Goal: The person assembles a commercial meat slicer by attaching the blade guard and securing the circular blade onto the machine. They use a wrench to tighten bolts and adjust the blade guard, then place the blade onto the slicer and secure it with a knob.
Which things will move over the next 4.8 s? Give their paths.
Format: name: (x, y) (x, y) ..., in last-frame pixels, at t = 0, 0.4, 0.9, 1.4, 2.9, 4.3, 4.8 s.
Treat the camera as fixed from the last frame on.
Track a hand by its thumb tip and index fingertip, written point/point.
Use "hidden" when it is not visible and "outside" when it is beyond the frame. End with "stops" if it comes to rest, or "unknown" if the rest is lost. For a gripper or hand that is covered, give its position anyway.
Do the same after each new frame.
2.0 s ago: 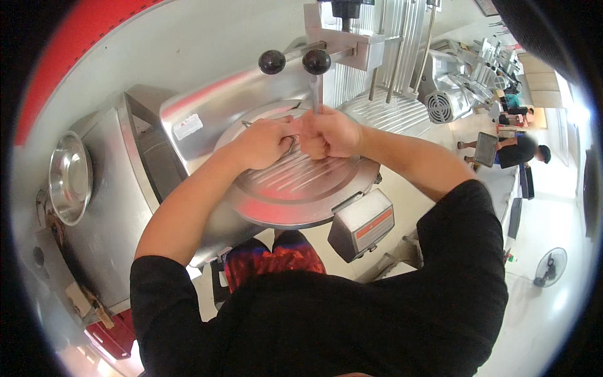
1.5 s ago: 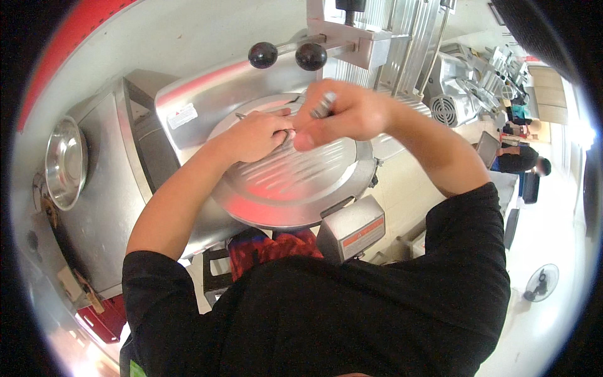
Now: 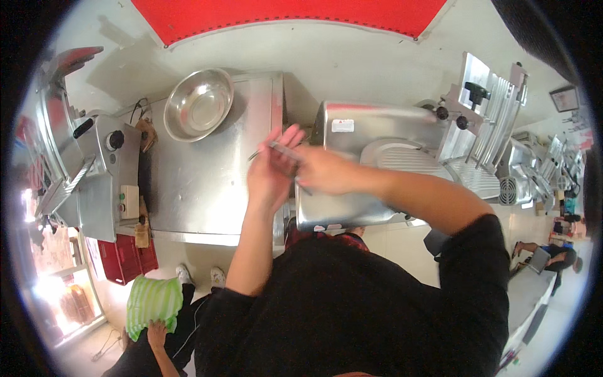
small steel wrench: (285, 152) (207, 204) (205, 209) (221, 215) hidden hidden hidden
L-shaped hex key: (290, 178) (235, 198) (209, 207) (222, 222) hidden hidden hidden
round ribbed metal blade cover: (405, 165) (405, 165) (405, 165) (405, 165) (405, 165) (405, 165) (392, 174)
left hand: (260, 140)/(281, 129) (206, 203)/(200, 198) (209, 218)/(193, 204) (291, 155)/(289, 139) (438, 184)/(433, 171) (439, 183)/(437, 168) (367, 148)/(357, 142)
right hand: (298, 175)/(283, 154) (378, 66)/(384, 82) (401, 69)/(406, 83) (441, 168)/(441, 178) (474, 215)/(475, 212) (498, 161)/(491, 176) (470, 221)/(464, 221)

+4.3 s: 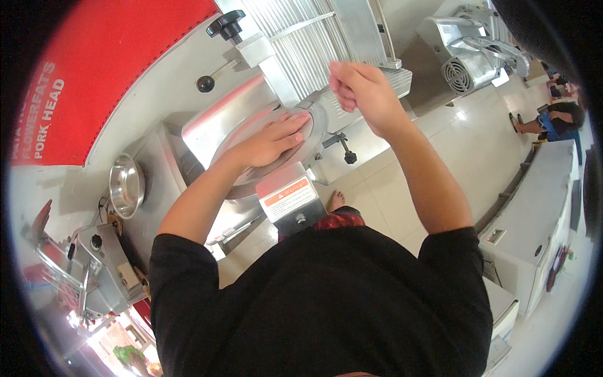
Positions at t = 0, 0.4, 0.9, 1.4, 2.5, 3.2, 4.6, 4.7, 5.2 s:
round ribbed metal blade cover: (269, 146) (272, 150) (278, 145) (286, 147) (280, 156) (254, 151) (231, 162) (226, 161) (237, 159)
left hand: (300, 137)/(305, 117) (229, 145)/(229, 140) (237, 133)/(237, 144) (255, 117)/(256, 121) (252, 122)/(250, 124) (218, 151)/(222, 145) (177, 92)/(189, 86) (192, 118)/(200, 116) (221, 185)/(221, 176)
right hand: (332, 65)/(337, 90) (384, 154)/(379, 157) (307, 124)/(305, 120) (212, 109)/(218, 118) (237, 131)/(232, 120) (352, 178)/(357, 165) (218, 179)/(214, 143) (223, 186)/(217, 155) (237, 195)/(235, 171)

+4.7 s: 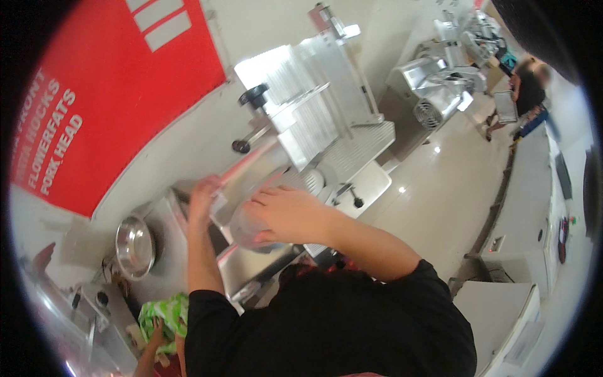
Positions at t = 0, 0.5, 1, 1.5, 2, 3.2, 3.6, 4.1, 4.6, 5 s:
round ribbed metal blade cover: (264, 212) (253, 221) (249, 228) (250, 233) (245, 234) (251, 227) (250, 228) (249, 229) (257, 238) (262, 255)
left hand: (213, 180)/(219, 179) (244, 242)/(243, 234) (246, 233)/(247, 232) (249, 226)/(250, 226) (249, 226)/(250, 226) (252, 220)/(253, 219) (251, 221)/(252, 218) (250, 221)/(259, 223) (245, 213)/(246, 212) (252, 247)/(253, 245)
right hand: (261, 234)/(255, 207) (277, 240)/(270, 221) (293, 237)/(276, 226) (287, 238)/(274, 228) (279, 238)/(266, 232) (281, 237)/(265, 233) (283, 236)/(267, 231) (283, 236)/(266, 231) (282, 236)/(269, 226) (276, 213)/(262, 202)

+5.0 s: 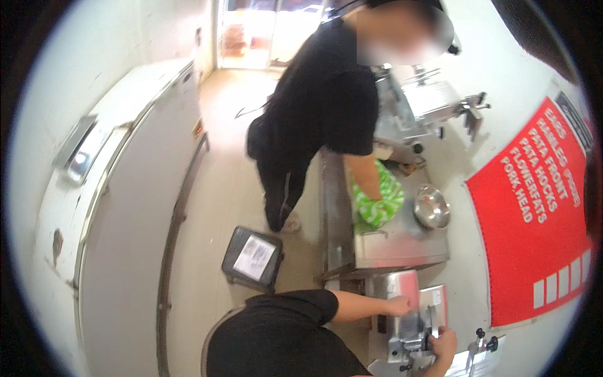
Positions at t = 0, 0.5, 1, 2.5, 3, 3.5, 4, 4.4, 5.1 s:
round ribbed metal blade cover: (433, 325) (429, 324) (421, 339) (441, 342) (425, 343) (428, 342) (427, 341) (427, 341) (420, 345)
left hand: (408, 310)/(405, 310) (288, 319)/(282, 318) (198, 290)/(197, 293) (383, 312)/(388, 308) (416, 308)/(417, 309) (416, 311)/(415, 310) (418, 314)/(410, 314) (417, 313)/(417, 312) (429, 317)/(420, 320)
right hand: (431, 340)/(440, 333) (438, 330)/(446, 327) (280, 316)/(293, 308) (430, 344)/(440, 340) (428, 344)/(431, 342) (428, 343)/(437, 341) (427, 346)/(435, 343) (425, 348)/(434, 344) (428, 342)/(437, 340)

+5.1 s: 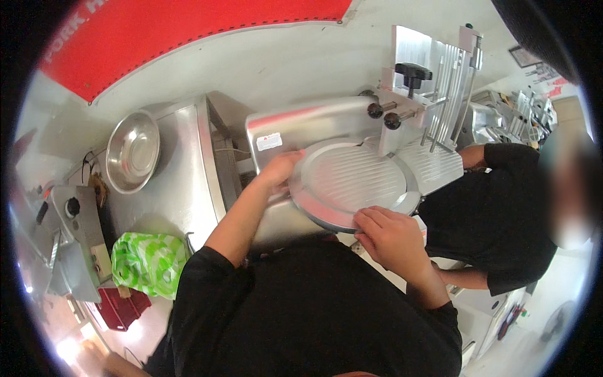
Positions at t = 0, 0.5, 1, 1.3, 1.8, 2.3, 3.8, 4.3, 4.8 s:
left hand: (299, 152)/(301, 156) (305, 158)/(302, 153) (302, 153)/(299, 149) (303, 152)/(297, 148) (301, 155)/(299, 153) (300, 147)/(302, 149) (339, 144)/(333, 130) (332, 144)/(326, 139) (330, 144)/(314, 144)
right hand: (362, 237)/(363, 220) (358, 237)/(360, 221) (359, 234)/(361, 219) (357, 233)/(359, 219) (359, 236)/(357, 223) (361, 234)/(360, 220) (398, 207)/(384, 188) (404, 212)/(387, 198) (401, 212)/(390, 203)

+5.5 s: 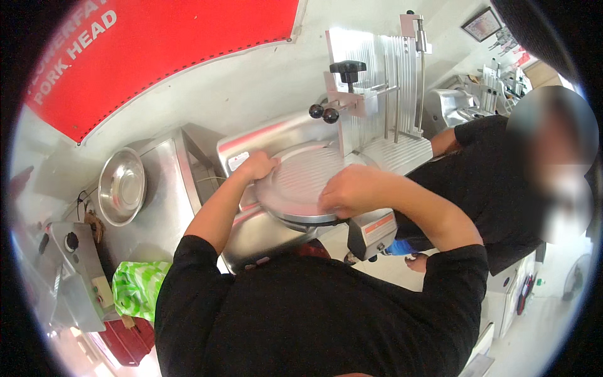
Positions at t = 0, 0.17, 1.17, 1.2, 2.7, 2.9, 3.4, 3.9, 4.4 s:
round ribbed metal blade cover: (307, 181) (303, 179) (182, 269) (180, 273) (173, 235) (175, 242) (163, 207) stops
left hand: (279, 161)/(271, 162) (276, 161)/(269, 164) (179, 287)/(182, 274) (180, 289)/(182, 277) (176, 269)/(174, 271) (183, 284)/(181, 286) (272, 150)/(279, 142) (312, 152)/(318, 153) (315, 150)/(320, 153)
right hand: (347, 211)/(331, 205) (330, 214)/(315, 209) (224, 289)/(206, 284) (221, 283)/(201, 282) (346, 230)/(340, 206) (341, 227)/(337, 208) (344, 232)/(341, 212) stops

